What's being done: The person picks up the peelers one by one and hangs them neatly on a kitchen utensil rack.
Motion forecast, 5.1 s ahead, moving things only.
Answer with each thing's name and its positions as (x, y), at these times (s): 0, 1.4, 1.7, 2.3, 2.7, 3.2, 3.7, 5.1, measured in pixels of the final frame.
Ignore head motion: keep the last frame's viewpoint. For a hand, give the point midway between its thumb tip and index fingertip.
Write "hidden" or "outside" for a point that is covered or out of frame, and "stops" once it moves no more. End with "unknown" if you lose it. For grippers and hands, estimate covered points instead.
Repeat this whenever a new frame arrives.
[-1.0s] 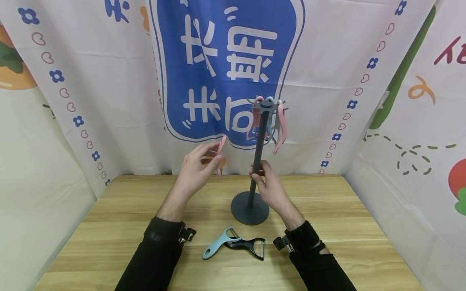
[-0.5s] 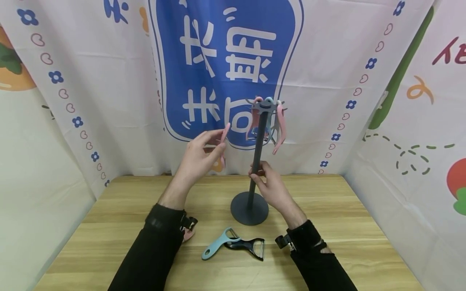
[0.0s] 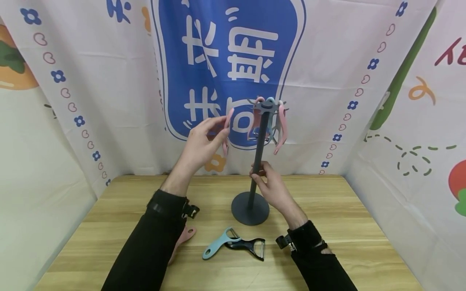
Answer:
pink peeler: (226, 129) (240, 114) (242, 117) (246, 120) stops
left hand: (222, 126) (237, 111) (239, 114) (242, 117) (237, 121) (228, 134) (219, 147) (199, 196)

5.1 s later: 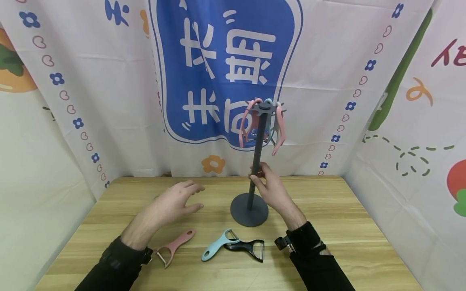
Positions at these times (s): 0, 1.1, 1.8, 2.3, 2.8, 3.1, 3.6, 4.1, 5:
pink peeler: (175, 245) (175, 245) (175, 244) (174, 241) (183, 229) (189, 221) (199, 208) (205, 194) (213, 172)
left hand: (198, 197) (186, 227) (175, 241) (174, 238) (182, 227) (190, 218) (199, 205) (202, 192) (207, 170)

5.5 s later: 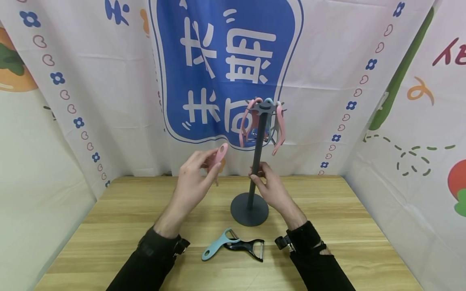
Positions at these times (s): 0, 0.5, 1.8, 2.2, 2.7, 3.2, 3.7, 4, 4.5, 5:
pink peeler: (218, 160) (225, 150) (240, 121) (242, 120) (244, 121) (246, 121) (246, 122) (245, 123) (242, 123) (239, 124)
left hand: (213, 159) (220, 149) (233, 120) (235, 119) (237, 121) (238, 122) (238, 124) (238, 125) (235, 125) (229, 131)

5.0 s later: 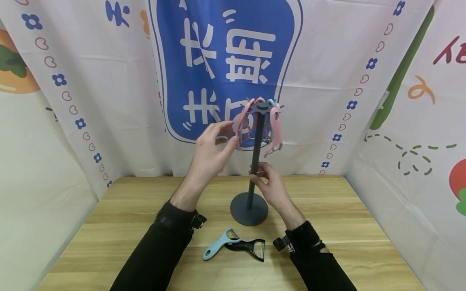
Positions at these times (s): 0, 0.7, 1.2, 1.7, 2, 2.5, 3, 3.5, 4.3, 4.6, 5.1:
light blue peeler: (221, 243) (221, 243) (221, 243) (221, 243) (221, 243) (221, 243) (221, 243) (215, 248) (217, 238) (218, 235) (218, 233)
left hand: (229, 131) (221, 151) (220, 174) (225, 202) (225, 213) (225, 228) (222, 239) (220, 244) (214, 231) (212, 227) (213, 226)

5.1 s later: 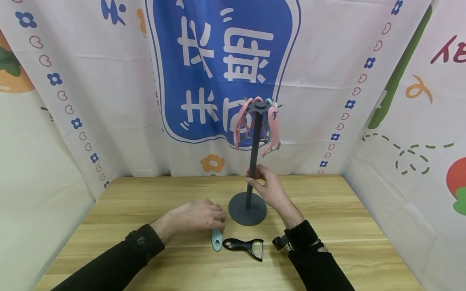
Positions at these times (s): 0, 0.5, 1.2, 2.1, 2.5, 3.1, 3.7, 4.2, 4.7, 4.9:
light blue peeler: (216, 234) (219, 237) (222, 223) (228, 200) (229, 189) (227, 174) (225, 159) (226, 148) (232, 138) (234, 133)
left hand: (211, 227) (213, 230) (214, 222) (222, 201) (223, 192) (221, 175) (218, 162) (219, 150) (225, 140) (228, 136)

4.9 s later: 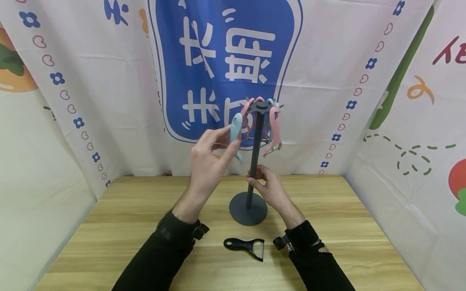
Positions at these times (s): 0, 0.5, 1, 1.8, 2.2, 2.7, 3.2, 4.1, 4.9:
light blue peeler: (235, 133) (240, 127) (243, 126) stops
left hand: (229, 136) (232, 129) (235, 128) (233, 136) (228, 149) (225, 168) (229, 186) (236, 230) (234, 248)

